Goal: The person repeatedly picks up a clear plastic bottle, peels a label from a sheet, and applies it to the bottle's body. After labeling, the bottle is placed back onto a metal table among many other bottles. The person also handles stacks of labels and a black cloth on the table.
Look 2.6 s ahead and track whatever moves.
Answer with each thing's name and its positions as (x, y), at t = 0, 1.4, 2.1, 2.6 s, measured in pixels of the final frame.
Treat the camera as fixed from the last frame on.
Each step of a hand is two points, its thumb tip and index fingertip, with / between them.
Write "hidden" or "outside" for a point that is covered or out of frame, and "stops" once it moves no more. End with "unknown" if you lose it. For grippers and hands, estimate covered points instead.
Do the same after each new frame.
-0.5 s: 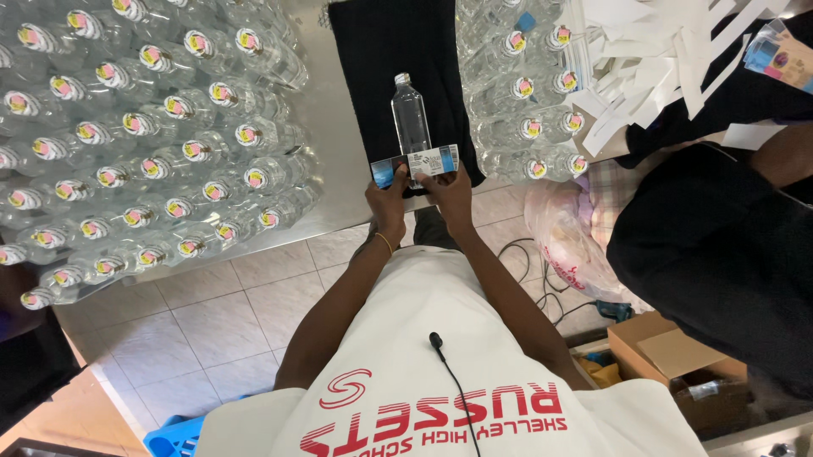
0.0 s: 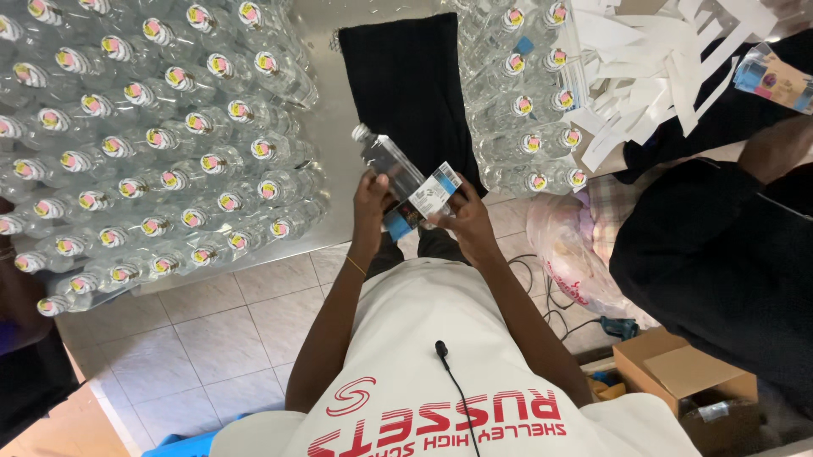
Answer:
clear plastic bottle: (398, 171) (418, 152) (304, 124) (301, 99)
blue, black and white label: (422, 202) (400, 197) hidden hidden
left hand: (391, 168)/(378, 161) (420, 198)/(387, 156) (379, 198)/(349, 184) (391, 10)/outside
right hand: (428, 221)/(452, 173) (396, 196)/(394, 142) (304, 138)/(307, 96) (468, 75)/(469, 51)

